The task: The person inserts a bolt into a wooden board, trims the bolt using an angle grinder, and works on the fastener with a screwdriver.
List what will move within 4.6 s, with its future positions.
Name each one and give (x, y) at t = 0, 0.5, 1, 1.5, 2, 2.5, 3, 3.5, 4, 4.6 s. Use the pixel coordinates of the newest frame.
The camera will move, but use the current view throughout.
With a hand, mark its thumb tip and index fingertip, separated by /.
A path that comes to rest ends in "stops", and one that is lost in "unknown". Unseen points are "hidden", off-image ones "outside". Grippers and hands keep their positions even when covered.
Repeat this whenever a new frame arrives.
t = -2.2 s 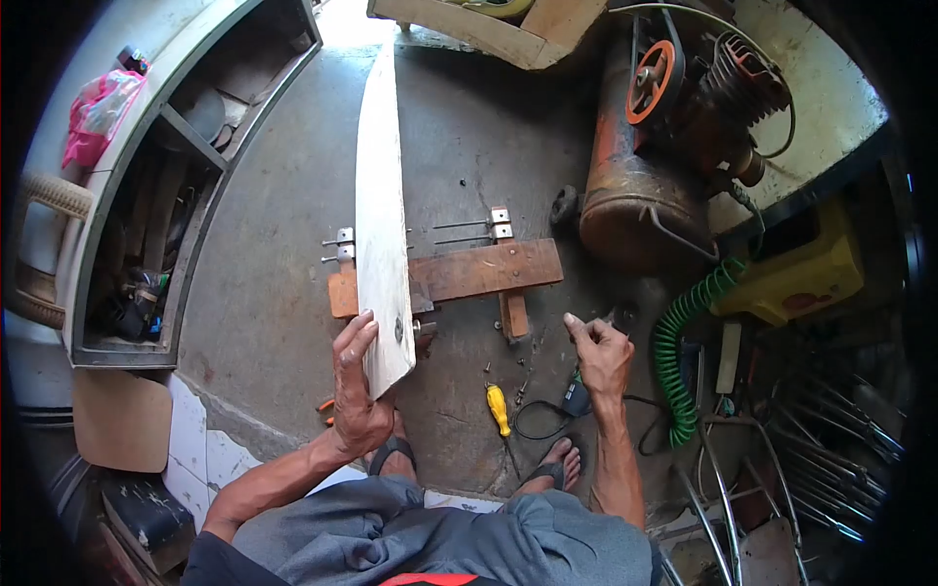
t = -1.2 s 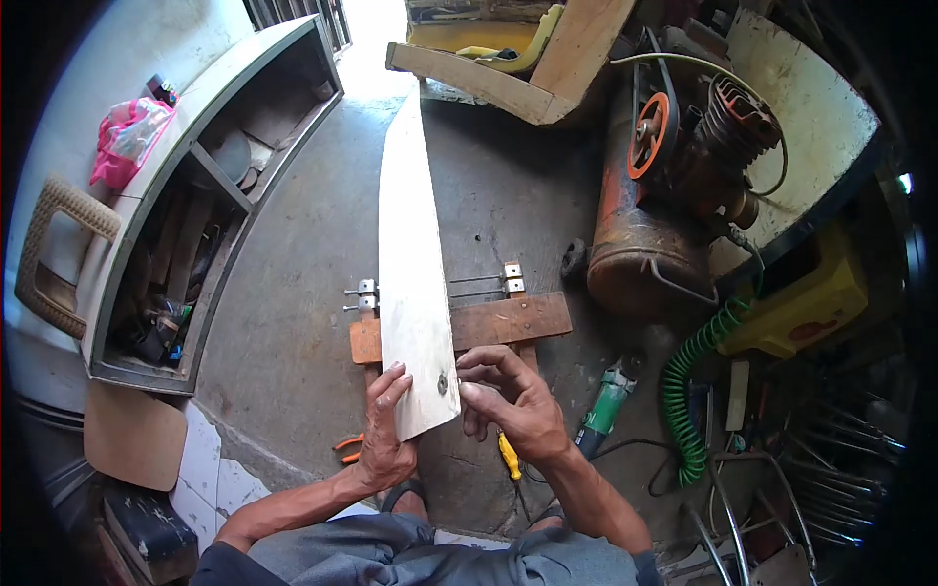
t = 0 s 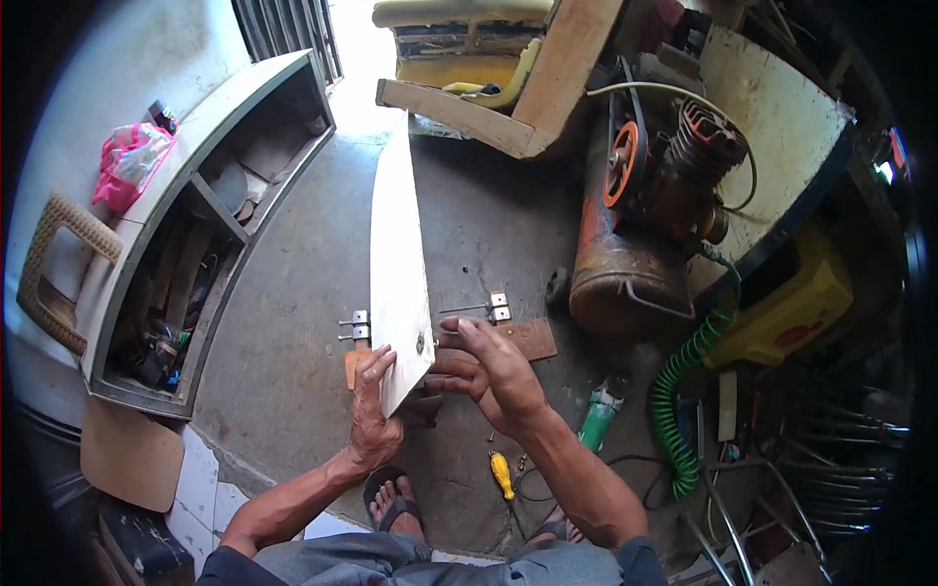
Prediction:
pale wooden board: (399, 264) (391, 231) (393, 226) (394, 224) (387, 227) (375, 242) (367, 250) (369, 280) (380, 261) (383, 258)
small metal bolt: (435, 343) (418, 284) (417, 284) (422, 291) (412, 308) (403, 322) (339, 304) (357, 364) (393, 349) (399, 351)
left hand: (398, 395)/(394, 354) (401, 349)/(386, 308) (398, 346)/(385, 306) (401, 349)/(385, 310) (397, 352)/(378, 313) (377, 354)/(364, 318) (389, 359)/(358, 329) (405, 408)/(384, 377) (408, 407)/(382, 362) (412, 407)/(389, 358)
right hand: (461, 331)/(443, 329) (440, 273)/(429, 271) (428, 270)/(421, 267) (433, 287)/(427, 274) (443, 327)/(427, 328) (526, 336)/(528, 329) (546, 431)/(552, 429) (530, 417)/(531, 414) (398, 357)/(396, 335) (412, 363)/(406, 343)

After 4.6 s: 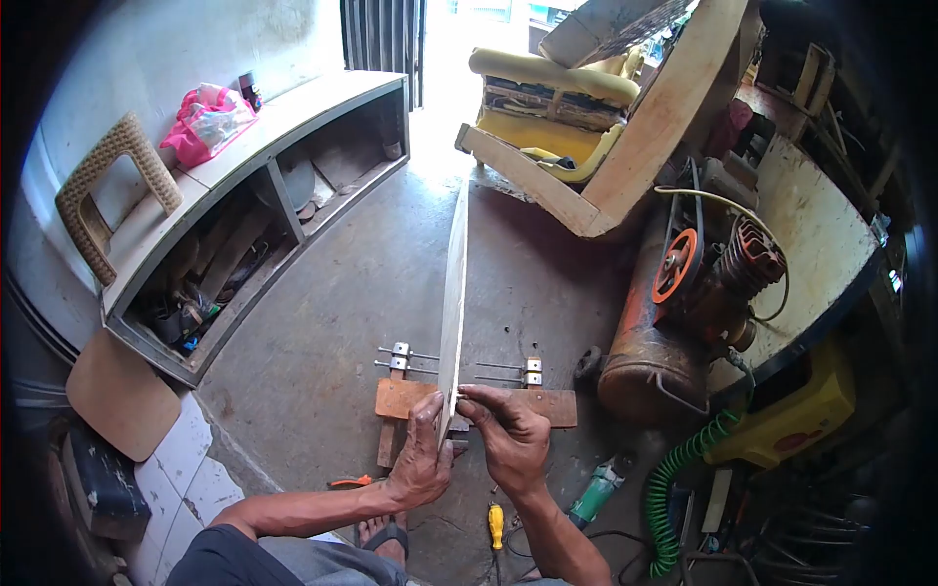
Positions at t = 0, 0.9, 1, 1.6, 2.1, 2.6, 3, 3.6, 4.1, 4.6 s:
right hand: (468, 407)/(466, 388) (485, 386)/(471, 390) (476, 392)/(467, 396) (487, 399)/(475, 389) (476, 399)/(463, 387) (466, 405)/(464, 387) (467, 406)/(469, 388) (479, 382)/(467, 411) (454, 427)/(463, 393) (481, 385)/(464, 413)

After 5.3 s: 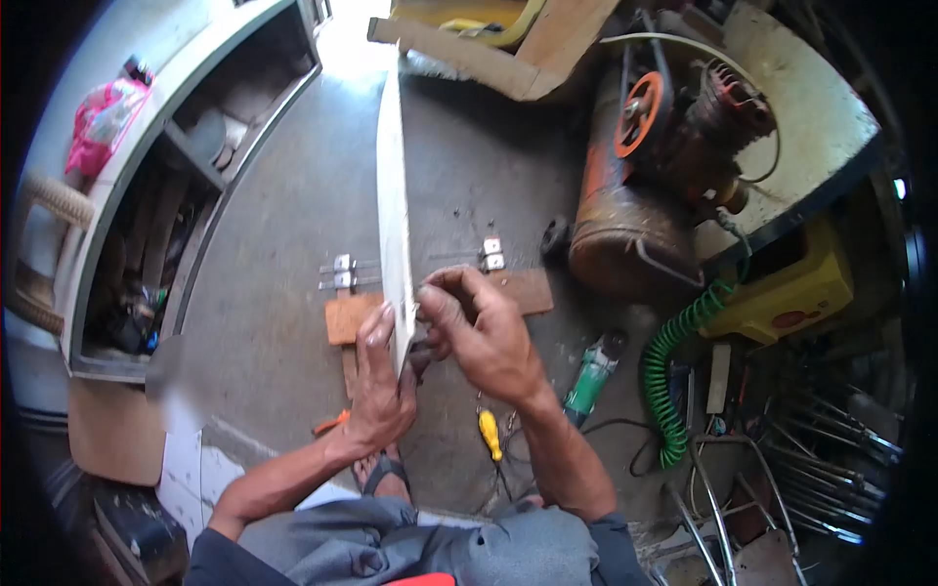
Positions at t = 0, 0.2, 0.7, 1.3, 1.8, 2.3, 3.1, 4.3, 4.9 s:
pale wooden board: (394, 212) (395, 224) (397, 225) (389, 216) (410, 217) (361, 211) (349, 224) (350, 192) (357, 187)
small metal bolt: (415, 306) (425, 306) (427, 303) hidden hidden (359, 308) (341, 321) (356, 318) (364, 312)
left hand: (399, 363)/(392, 310) (400, 368)/(393, 308) (402, 368)/(395, 310) (401, 364)/(391, 314) (413, 369)/(407, 312) (373, 360)/(356, 315) (389, 368)/(377, 335) (393, 371)/(369, 321) (397, 369)/(375, 318)
right hand: (428, 297)/(426, 295) (434, 307)/(433, 289) (436, 291)/(430, 288) (483, 223)/(491, 220) (486, 363)/(491, 353) (487, 372)/(487, 369) (449, 349)/(452, 340) (362, 322)/(363, 305) (367, 325)/(371, 304)

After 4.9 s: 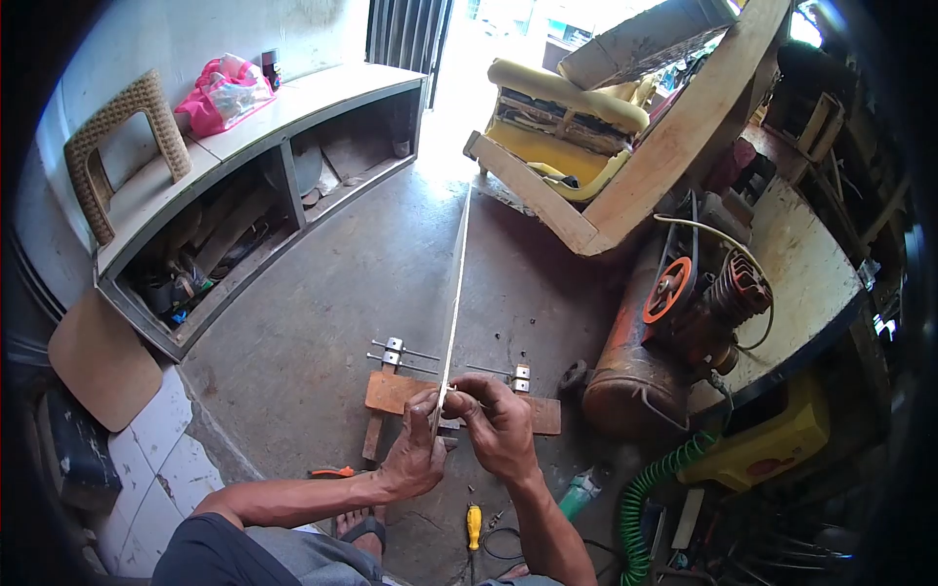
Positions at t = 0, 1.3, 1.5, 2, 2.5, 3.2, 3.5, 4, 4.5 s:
pale wooden board: (456, 293) (455, 301) (455, 301) (460, 299) (464, 300) (436, 306) (400, 321) (392, 274) (371, 282)
yellow-handled screwdriver: (473, 544) (473, 544) (473, 544) (473, 544) (473, 544) (473, 544) (475, 536) (457, 394) (442, 399)
small metal bolt: (450, 388) hidden hidden hidden hidden (407, 383) (355, 379) (368, 354) (340, 349)
left hand: (435, 442)/(438, 396) (433, 443)/(443, 399) (433, 442)/(444, 399) (437, 443)/(446, 398) (433, 444)/(445, 398) (419, 425)/(406, 387) (387, 407)/(390, 390) (361, 377)/(357, 344) (336, 368)/(335, 349)
right hand: (451, 397)/(455, 384) (459, 387)/(460, 389) (460, 380)/(458, 395) (461, 386)/(456, 393) (468, 383)/(460, 387) (460, 462)/(474, 455) (468, 513)/(485, 493) (514, 430)/(528, 394) (504, 441)/(514, 401)

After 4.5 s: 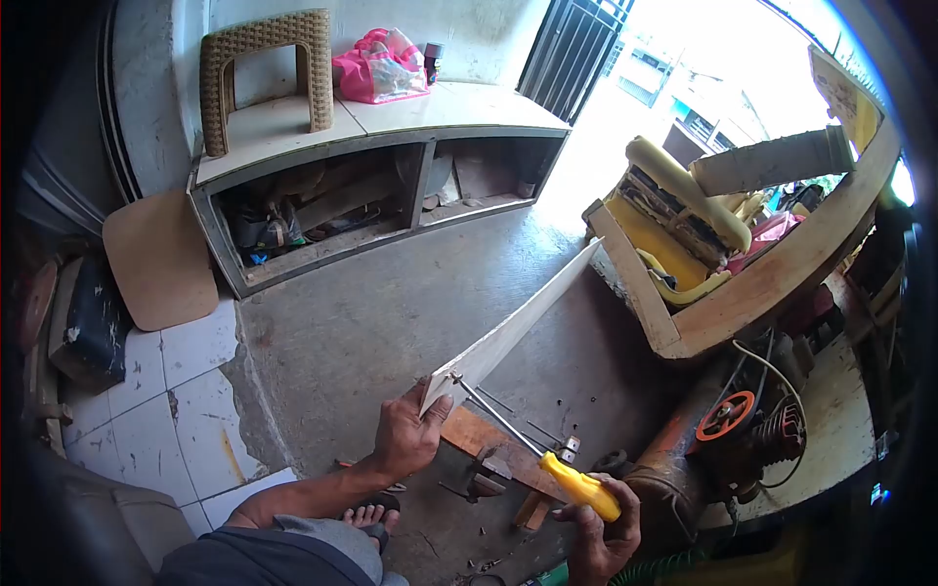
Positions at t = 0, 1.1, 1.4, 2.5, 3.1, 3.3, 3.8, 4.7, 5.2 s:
pale wooden board: (510, 331) (518, 332) (518, 327) (523, 394) (549, 375) (552, 366) (563, 369) (567, 368) (571, 372)
yellow-handled screwdriver: (551, 463) (559, 480) (588, 485) (613, 479) (632, 478) (625, 480) (630, 456) stops
small metal bolt: (456, 379) (468, 375) (466, 364) (535, 498) (564, 480) (554, 471) (566, 460) hidden hidden
left hand: (446, 396)/(448, 376) (466, 402)/(458, 356) (465, 397)/(455, 354) (510, 493)/(516, 484) (542, 478)/(546, 472) (539, 472)/(544, 464) (539, 462)/(540, 461) (566, 463)/(566, 457) (566, 463)/(567, 458)
right hand: (583, 511)/(601, 480) (576, 517)/(591, 493) (604, 517)/(611, 493) (569, 491)/(592, 474) (597, 481)/(610, 475) (600, 482)/(611, 482) (607, 460)/(614, 463) stops

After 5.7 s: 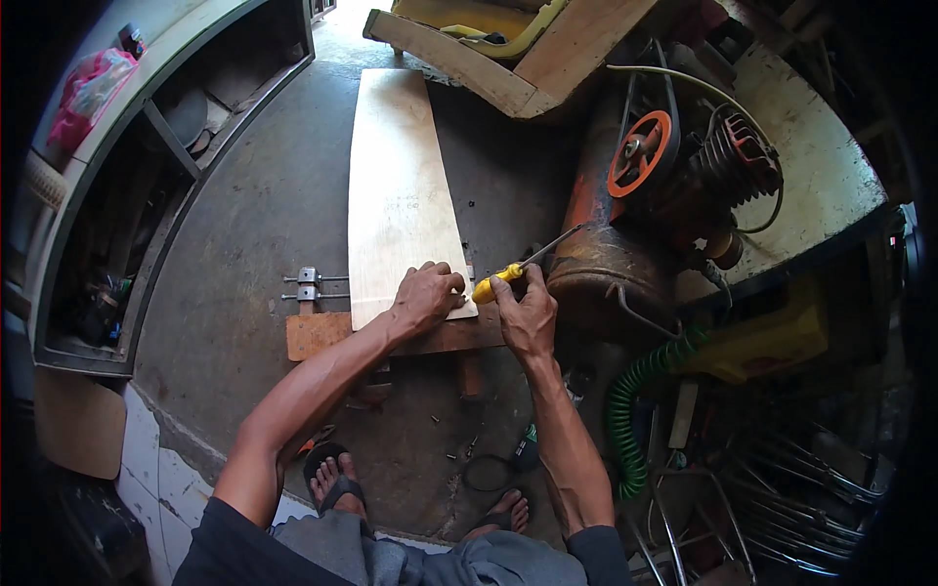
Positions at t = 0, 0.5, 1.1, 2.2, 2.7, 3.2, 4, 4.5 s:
pale wooden board: (402, 195) (399, 196) (397, 193) (394, 192) (395, 180) (218, 176) (204, 193) (203, 203)
yellow-handled screwdriver: (514, 270) (484, 274) (523, 278) (478, 266) (553, 325) (407, 398) (380, 387) (389, 382)
small metal bolt: hidden hidden (462, 297) hidden hidden (218, 251) (213, 298) (220, 310)
left hand: (463, 302)/(458, 293) (445, 319)/(441, 291) (445, 325)/(455, 295) (440, 317)/(434, 298) (435, 286)/(453, 261) (179, 310)/(154, 254) (179, 348)/(180, 304) (184, 363)/(184, 319)
right hand: (497, 279)/(512, 275) (468, 280)/(483, 274) (504, 280)/(519, 274) (464, 272)/(478, 259) (552, 339)/(558, 309) (417, 439)/(427, 393) (406, 407)/(380, 392) (398, 407)/(406, 385)

